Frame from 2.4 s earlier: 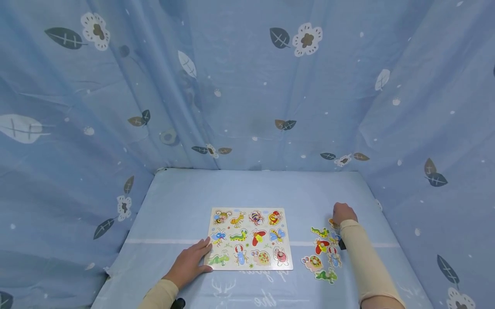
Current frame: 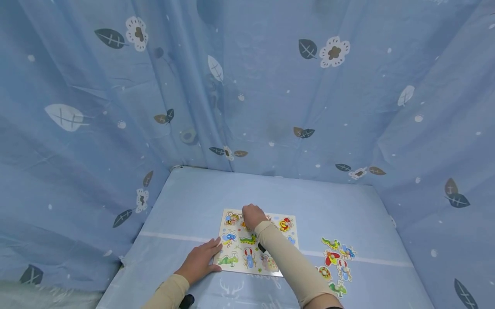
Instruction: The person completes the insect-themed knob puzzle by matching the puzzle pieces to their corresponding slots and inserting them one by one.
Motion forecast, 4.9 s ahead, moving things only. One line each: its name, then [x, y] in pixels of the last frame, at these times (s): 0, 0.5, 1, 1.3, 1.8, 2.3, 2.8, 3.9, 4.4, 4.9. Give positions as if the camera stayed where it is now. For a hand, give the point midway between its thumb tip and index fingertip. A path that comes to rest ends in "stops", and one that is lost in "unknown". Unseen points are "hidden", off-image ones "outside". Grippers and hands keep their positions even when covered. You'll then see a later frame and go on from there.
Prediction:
green caterpillar puzzle piece: [331, 244] [331, 244] [331, 244] [331, 244] [331, 244] [333, 244] [332, 244] [306, 234] [270, 233] [249, 240]

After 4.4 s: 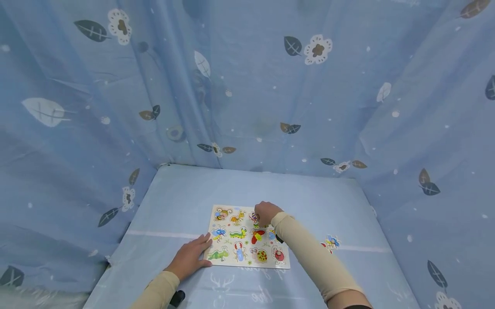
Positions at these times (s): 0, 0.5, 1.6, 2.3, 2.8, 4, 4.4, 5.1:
green caterpillar puzzle piece: [259, 227] [238, 234] stops
right hand: [258, 224] [239, 229] [234, 234] [235, 233] [235, 234] [237, 235] [261, 232] [311, 242]

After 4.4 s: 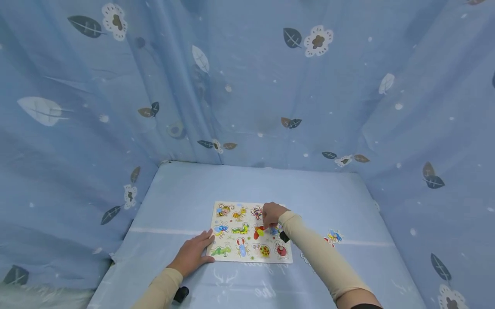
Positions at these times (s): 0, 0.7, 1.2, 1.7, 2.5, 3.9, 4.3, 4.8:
red-winged firefly puzzle piece: [328, 240] [322, 243] [322, 244] [319, 241] [283, 229] [259, 233] stops
right hand: [263, 228] [313, 237] [318, 240] [315, 237] [280, 227] [256, 231] [256, 232] [271, 224]

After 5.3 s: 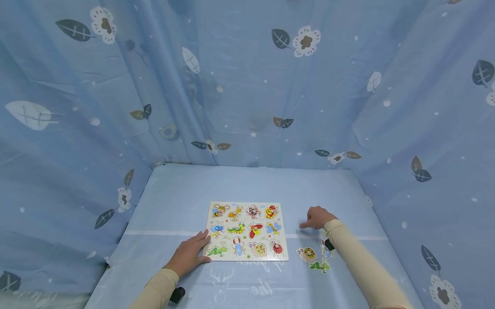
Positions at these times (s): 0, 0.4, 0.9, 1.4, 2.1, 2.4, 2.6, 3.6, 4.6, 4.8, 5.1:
blue fly puzzle piece: [328, 233] [328, 233] [329, 233] [327, 232] [300, 223] [275, 218] [265, 220] [215, 231] stops
right hand: [303, 228] [319, 231] [326, 233] [326, 232] [298, 221] [274, 218] [262, 218] [215, 230] [213, 231] [212, 232] [216, 230]

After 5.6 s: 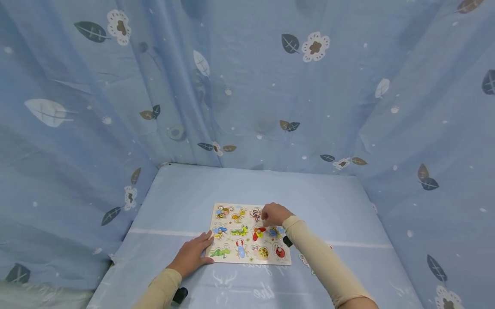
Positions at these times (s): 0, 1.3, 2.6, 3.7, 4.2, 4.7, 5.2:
round yellow bug puzzle piece: [304, 259] [311, 258] [261, 250] stops
right hand: [261, 225] [310, 261] [261, 250] stops

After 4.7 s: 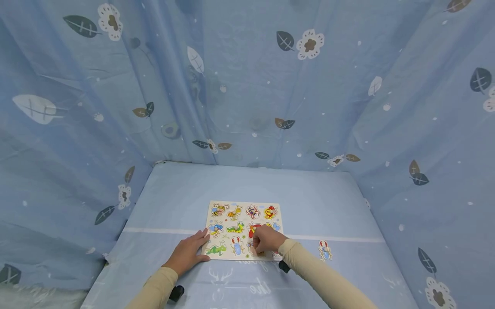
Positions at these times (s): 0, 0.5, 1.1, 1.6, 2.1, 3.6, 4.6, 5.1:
blue stag beetle puzzle piece: [325, 250] [325, 250] [325, 250] [325, 250] [325, 249] [238, 242] [236, 247] [237, 248]
right hand: [254, 251] [256, 250] [295, 242] [320, 250] [322, 252] [242, 240] [233, 247] [233, 247]

